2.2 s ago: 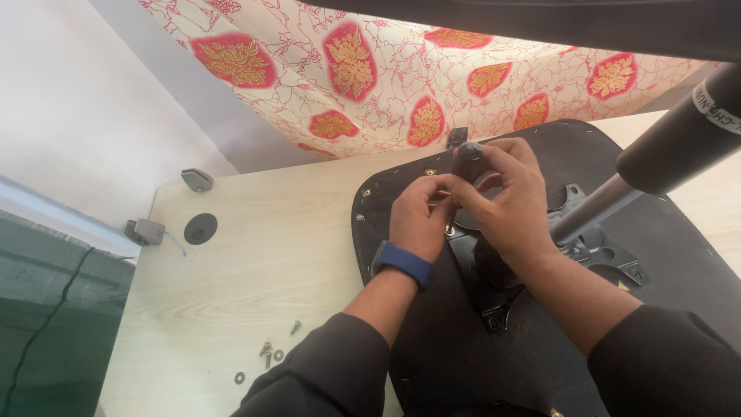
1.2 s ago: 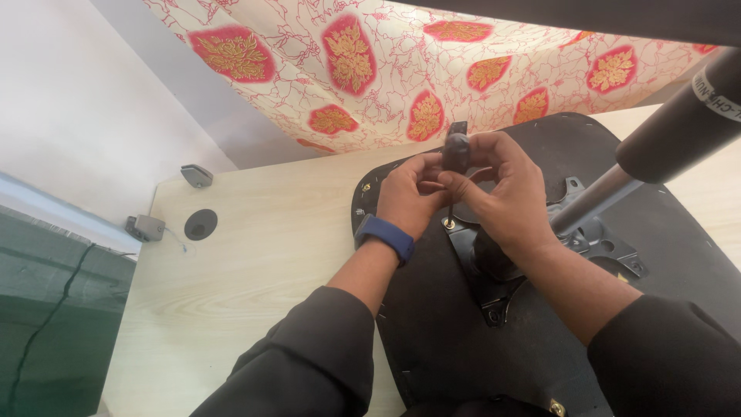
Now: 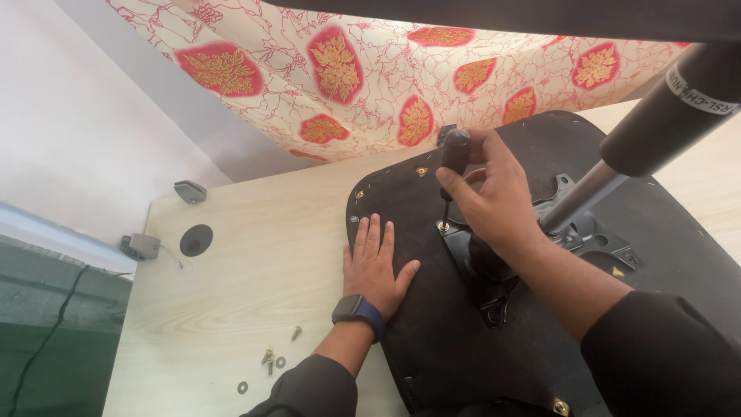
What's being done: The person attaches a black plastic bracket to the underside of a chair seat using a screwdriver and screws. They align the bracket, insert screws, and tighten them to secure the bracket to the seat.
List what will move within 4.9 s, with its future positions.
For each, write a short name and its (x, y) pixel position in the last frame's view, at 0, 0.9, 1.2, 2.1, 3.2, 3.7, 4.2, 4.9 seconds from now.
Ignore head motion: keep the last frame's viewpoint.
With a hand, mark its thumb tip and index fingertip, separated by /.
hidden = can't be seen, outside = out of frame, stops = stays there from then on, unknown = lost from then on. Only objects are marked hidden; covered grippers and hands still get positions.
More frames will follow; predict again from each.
right hand: (441, 170)/(458, 137) (438, 171)/(454, 127) (458, 160)/(461, 116) (439, 170)/(460, 121) (444, 165)/(458, 134) (437, 165)/(463, 133) (457, 162)/(459, 136) (438, 173)/(458, 135)

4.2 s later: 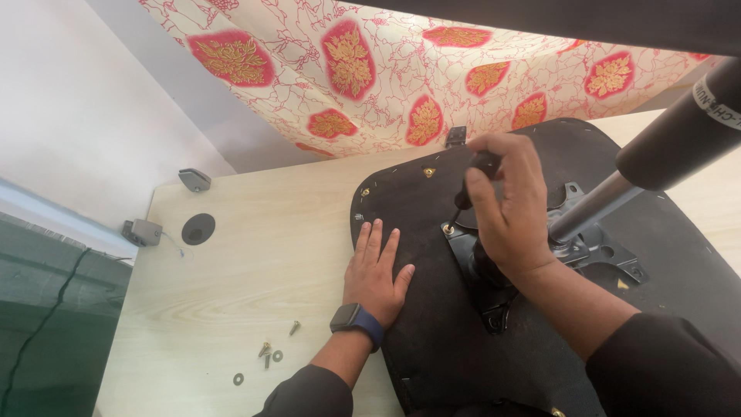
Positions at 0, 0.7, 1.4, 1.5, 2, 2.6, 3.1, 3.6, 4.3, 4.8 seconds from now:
right hand: (469, 167)/(473, 140) (448, 177)/(471, 139) (462, 166)/(488, 158) (472, 168)/(497, 151) (473, 169)/(485, 136) (448, 173)/(481, 143) (458, 171)/(493, 129) (454, 171)/(477, 146) (456, 171)/(466, 144) (452, 175)/(472, 143)

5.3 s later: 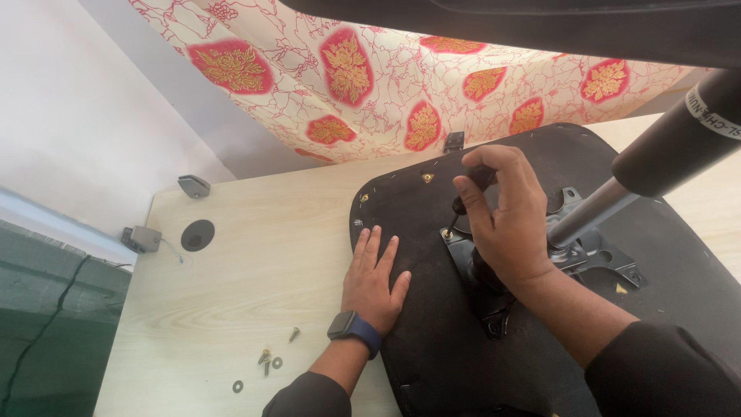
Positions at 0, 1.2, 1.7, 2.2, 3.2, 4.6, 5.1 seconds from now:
black-handled screwdriver: (472, 189) (482, 180) (483, 172) (478, 178) (481, 177) (473, 176) (472, 177)
right hand: (458, 173)/(471, 156) (487, 168)/(492, 138) (480, 168)/(507, 121) (470, 164)/(481, 136) (456, 179)/(491, 139) (471, 167)/(476, 132) (480, 165)/(475, 132)

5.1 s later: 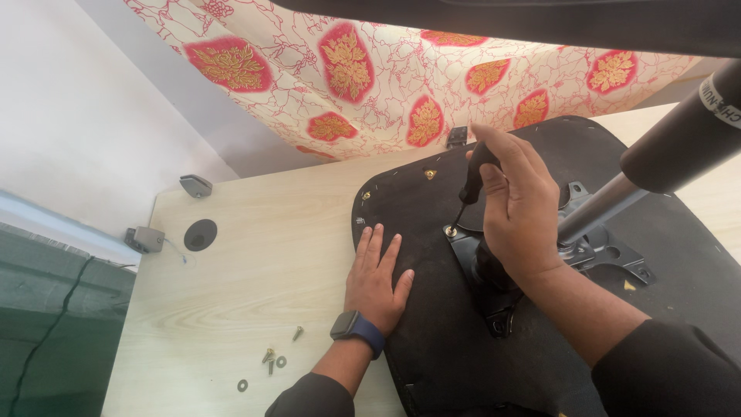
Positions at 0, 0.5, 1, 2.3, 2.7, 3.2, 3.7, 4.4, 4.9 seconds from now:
right hand: (482, 163)/(477, 129) (459, 174)/(472, 153) (458, 173)/(484, 132) (482, 176)/(486, 139) (463, 168)/(477, 131) (469, 169)/(493, 132) (468, 169)/(495, 149) (463, 176)/(475, 139) (469, 169)/(466, 134)

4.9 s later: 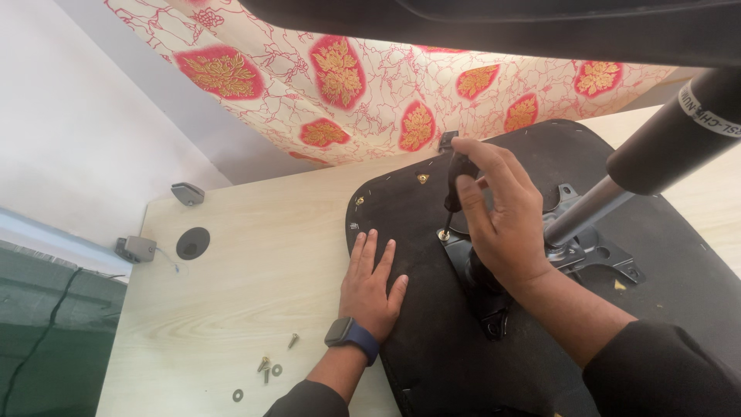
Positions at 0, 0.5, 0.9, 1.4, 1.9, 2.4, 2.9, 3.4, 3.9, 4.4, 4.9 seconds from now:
black-handled screwdriver: (459, 182) (466, 177) (469, 177) (461, 178) (464, 173) (470, 176) (471, 175) (477, 177) (474, 170) (466, 164) (465, 168)
left hand: (404, 276)/(391, 242) (404, 276)/(390, 242) (405, 276)/(390, 242) (404, 275)/(389, 241) (403, 276)/(390, 241) (403, 276)/(390, 241) (403, 276)/(389, 241) (404, 278)/(390, 242) (403, 276)/(390, 242) (403, 277)/(389, 244) (411, 248)/(408, 198)
right hand: (459, 174)/(456, 140) (475, 175)/(470, 135) (466, 169)/(476, 133) (448, 177)/(471, 142) (475, 168)/(470, 132) (465, 171)/(475, 135) (457, 169)/(477, 129) (462, 170)/(489, 143) (462, 168)/(492, 133) (453, 174)/(490, 134) (455, 178)/(488, 122)

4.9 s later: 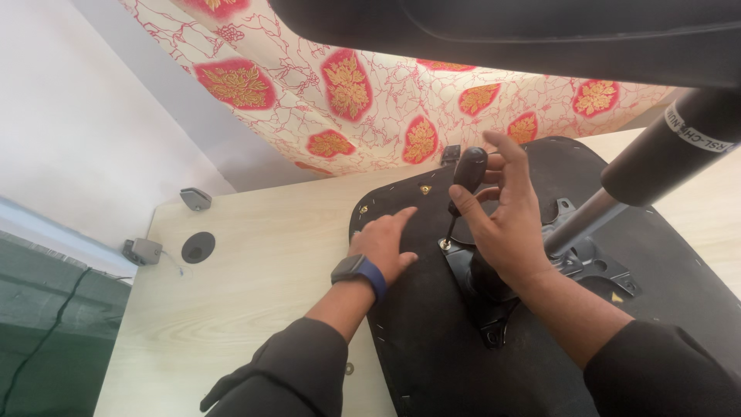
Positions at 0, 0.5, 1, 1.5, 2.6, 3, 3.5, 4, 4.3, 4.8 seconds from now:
black-handled screwdriver: (465, 181) (472, 178) (474, 178) (482, 176) (481, 177) (471, 182) (465, 181) (461, 181) (456, 180) (465, 177)
left hand: (412, 258)/(410, 209) (439, 254)/(444, 228) (451, 249)/(443, 242) (455, 250)/(438, 246) (448, 245)/(448, 235) (448, 244)/(448, 236) (447, 245)/(450, 237) (445, 250)/(449, 237) (444, 221)/(446, 198) (465, 207)/(462, 170)
right hand: (456, 190)/(488, 138) (468, 182)/(486, 135) (471, 182)/(492, 138) (478, 177)/(505, 134) (476, 181)/(501, 135) (459, 186)/(484, 143) (455, 189)/(476, 138) (450, 193)/(469, 146) (464, 187)/(467, 136) (460, 183)/(477, 136)

